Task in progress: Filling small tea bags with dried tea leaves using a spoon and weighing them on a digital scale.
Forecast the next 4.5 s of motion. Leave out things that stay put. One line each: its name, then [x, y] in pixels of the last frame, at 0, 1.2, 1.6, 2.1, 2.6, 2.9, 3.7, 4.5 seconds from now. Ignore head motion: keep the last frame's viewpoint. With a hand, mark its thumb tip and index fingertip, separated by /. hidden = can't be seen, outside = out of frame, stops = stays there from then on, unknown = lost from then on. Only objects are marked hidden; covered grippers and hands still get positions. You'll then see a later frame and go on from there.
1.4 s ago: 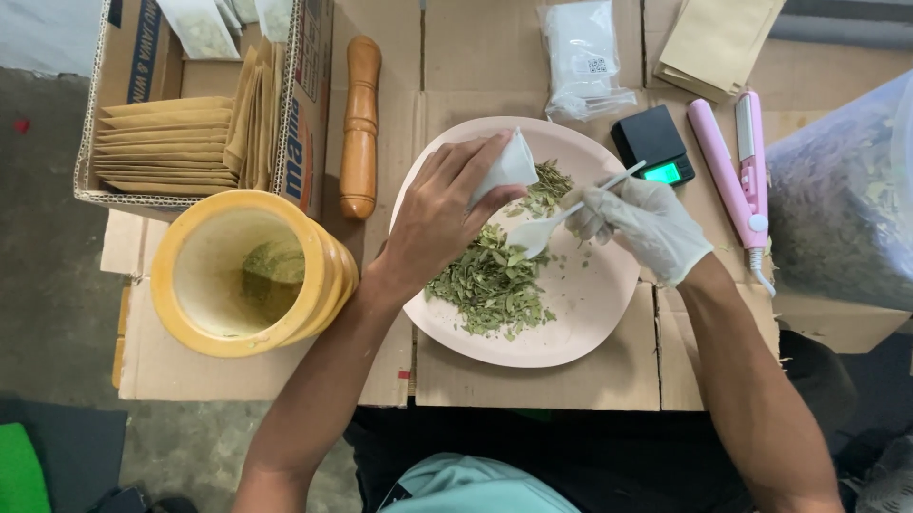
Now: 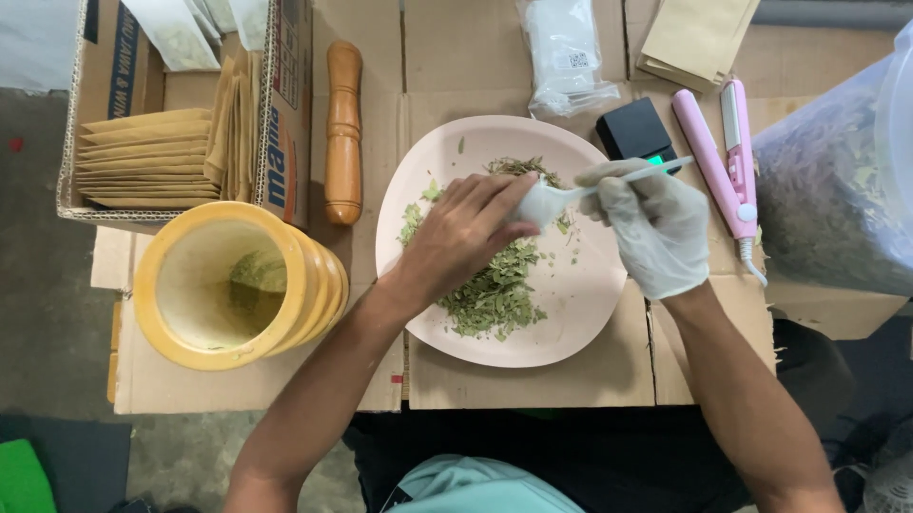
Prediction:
small white tea bag: [536, 207] [507, 180] [506, 179] [509, 186] [516, 194] [528, 207] [534, 206] [505, 179]
white plastic spoon: [599, 187] [557, 205] [584, 185] [544, 220] [639, 161] [632, 165] [649, 183] [631, 183]
left hand: [535, 234]/[538, 182] [519, 206]/[509, 149] [518, 206]/[508, 152] [522, 212]/[513, 155] [525, 225]/[524, 161] [536, 235]/[540, 181] [546, 235]/[542, 173] [518, 205]/[512, 161]
right hand: [598, 176]/[585, 173] [567, 183]/[552, 195] [593, 163]/[580, 172] [569, 179]/[555, 198] [683, 127]/[658, 102] [662, 144]/[623, 151] [683, 164]/[640, 166] [587, 196]/[572, 197]

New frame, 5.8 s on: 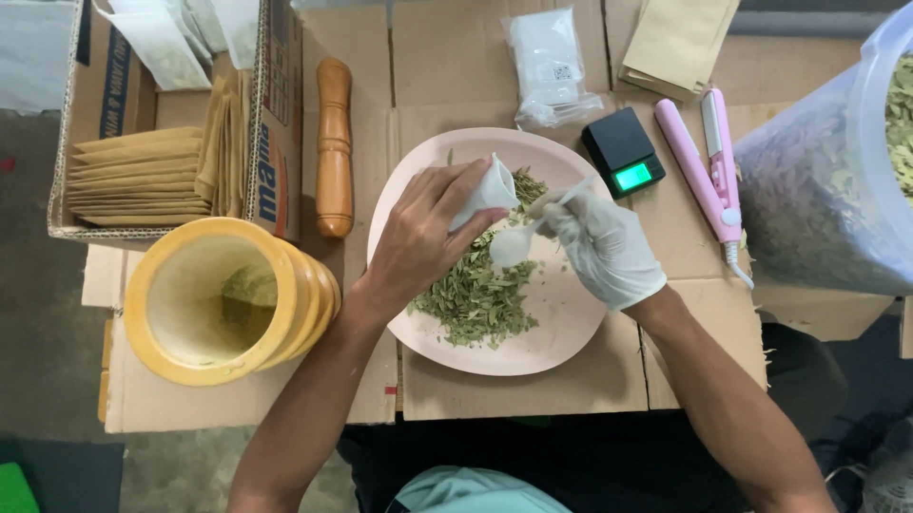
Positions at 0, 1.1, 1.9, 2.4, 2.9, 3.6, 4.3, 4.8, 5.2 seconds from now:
small white tea bag: [491, 191] [492, 191] [490, 188] [491, 187] [492, 189] [490, 189] [513, 211] [523, 213] [501, 189]
white plastic spoon: [536, 225] [527, 223] [540, 226] [570, 208] [516, 237] [526, 224] [600, 180] [609, 216] [621, 177]
left hand: [506, 211]/[495, 158] [504, 211]/[493, 160] [502, 209]/[492, 163] [503, 209]/[492, 161] [503, 212]/[494, 164] [503, 211]/[492, 162] [525, 237]/[523, 189] [532, 240]/[527, 183] [511, 212]/[506, 168]
right hand: [543, 214]/[534, 209] [539, 202]/[528, 221] [546, 212]/[533, 211] [581, 178]/[569, 188] [523, 215]/[511, 232] [543, 202]/[525, 213] [643, 159]/[607, 166] [620, 211]/[593, 200] [609, 217]/[588, 207]

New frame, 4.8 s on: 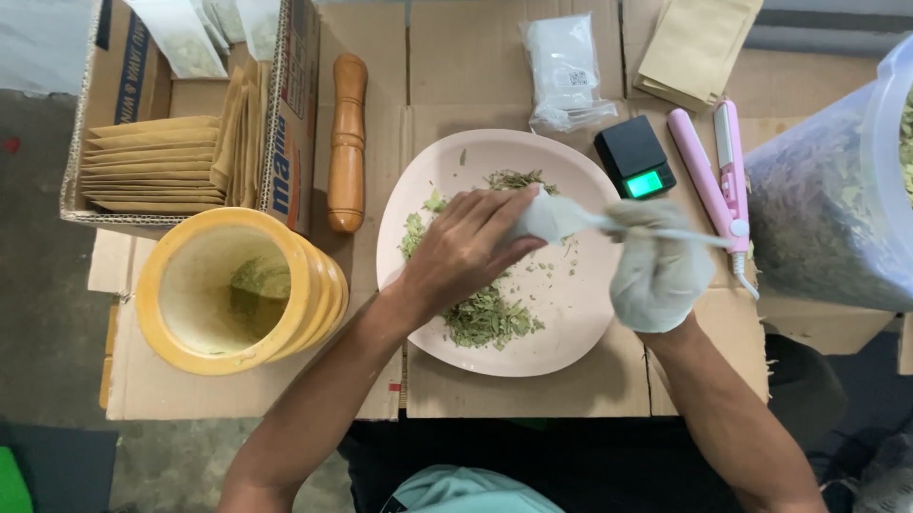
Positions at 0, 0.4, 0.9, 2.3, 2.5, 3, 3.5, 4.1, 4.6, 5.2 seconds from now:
small white tea bag: [535, 218] [514, 194] [504, 187] [508, 193] [509, 195] [508, 195] [509, 196] [529, 217] [523, 207] [507, 190]
white plastic spoon: [621, 225] [634, 188] [528, 248] [544, 235] [533, 242] [522, 246] [586, 205] [617, 194] stops
left hand: [543, 246]/[541, 190] [523, 217]/[520, 173] [511, 210]/[503, 167] [515, 214]/[507, 168] [514, 216]/[509, 171] [515, 217]/[509, 171] [517, 221]/[511, 171] [534, 244]/[536, 189] [533, 239]/[530, 175] [513, 217]/[510, 159]
right hand: [632, 220]/[605, 209] [620, 226]/[599, 215] [541, 241]/[524, 236] [551, 216]/[544, 227] [541, 217]/[530, 234] [522, 229]/[511, 241] [593, 177]/[585, 183] [623, 180]/[596, 184] [633, 182]/[598, 175] [662, 157]/[625, 165]

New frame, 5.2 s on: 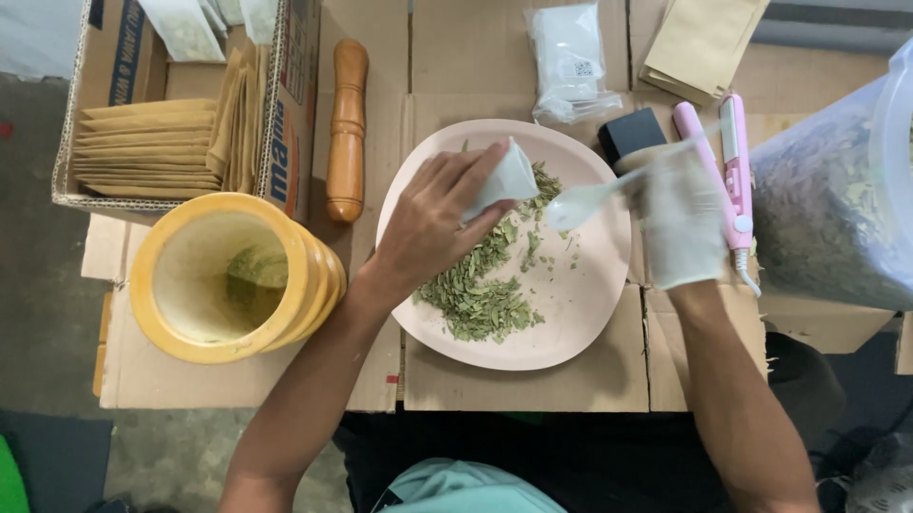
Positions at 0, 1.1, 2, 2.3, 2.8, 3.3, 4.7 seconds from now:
small white tea bag: [509, 178] [515, 187] [516, 186] [513, 182] [518, 192] [523, 196] [506, 174]
white plastic spoon: [616, 185] [559, 212] [525, 231] [580, 197] [660, 163] [628, 166] [589, 187]
left hand: [515, 206]/[512, 146] [523, 217]/[522, 160] [522, 217]/[521, 162] [514, 211]/[516, 159] [523, 217]/[524, 163] [526, 225]/[528, 172] [514, 203]/[509, 153]
right hand: [668, 145]/[630, 154] [571, 188]/[558, 201] [535, 213]/[528, 235] [603, 169]/[582, 184] [711, 140]/[667, 148] [676, 153]/[637, 153] [599, 202]/[589, 185]

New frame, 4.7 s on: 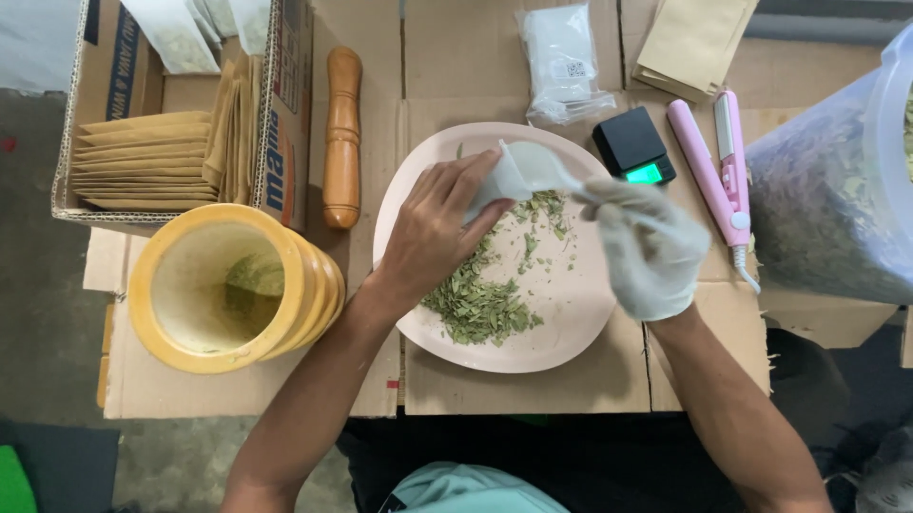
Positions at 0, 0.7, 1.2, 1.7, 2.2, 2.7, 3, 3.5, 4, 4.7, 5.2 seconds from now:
small white tea bag: [501, 178] [486, 171] [495, 205] [509, 193] [518, 187] [521, 191] [527, 195] [528, 187] [531, 195] [524, 198] [541, 196]
white plastic spoon: [582, 190] [549, 240] [552, 284] stops
left hand: [509, 206]/[503, 157] [505, 199]/[476, 127] [492, 177]/[500, 175] [502, 191]/[494, 163] [507, 196]/[500, 176] [497, 190]/[491, 178] [506, 198]/[502, 183] [507, 193]/[508, 177] [508, 202]/[511, 191] [512, 201]/[514, 187] [516, 206]/[513, 198]
right hand: [593, 204]/[582, 188] [571, 234]/[576, 217] [618, 295]/[624, 277] [523, 194]/[525, 174] [523, 199]/[532, 186] [509, 232]/[514, 214] [513, 237]/[514, 214] [506, 229]/[508, 201] [513, 229]/[524, 198] [510, 223]/[516, 209] [504, 222]/[506, 188]

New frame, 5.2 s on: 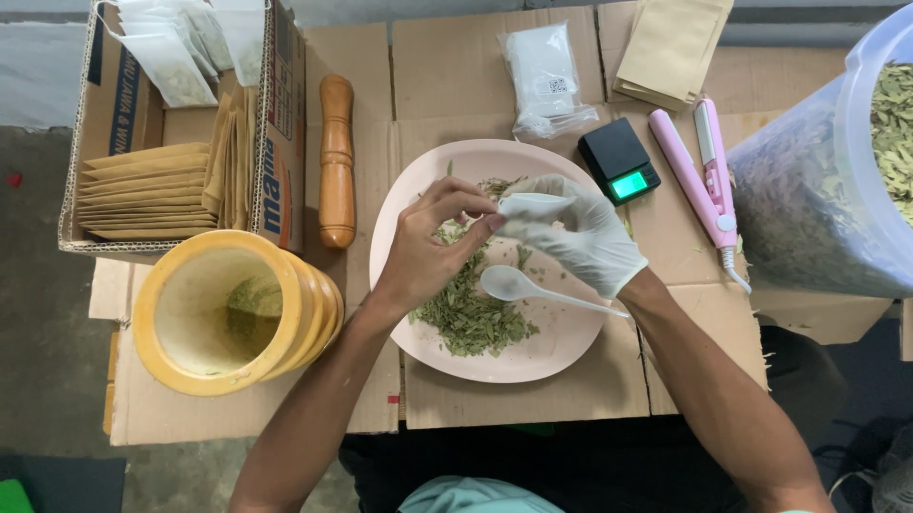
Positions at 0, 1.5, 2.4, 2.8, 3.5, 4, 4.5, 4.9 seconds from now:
small white tea bag: [528, 209] [510, 215] [539, 206] [529, 214] [514, 213] [517, 200] stops
left hand: [503, 220]/[501, 212] [489, 207]/[485, 206] [499, 212]/[502, 196] [507, 222]/[507, 198] [490, 205]/[491, 203] [501, 216]/[490, 199] stops
right hand: [494, 236]/[494, 203] [500, 241]/[498, 209] [509, 215]/[516, 204] [509, 216]/[513, 207] [520, 245]/[529, 233] [508, 245]/[510, 221] [488, 249]/[496, 232] [508, 246]/[512, 226]

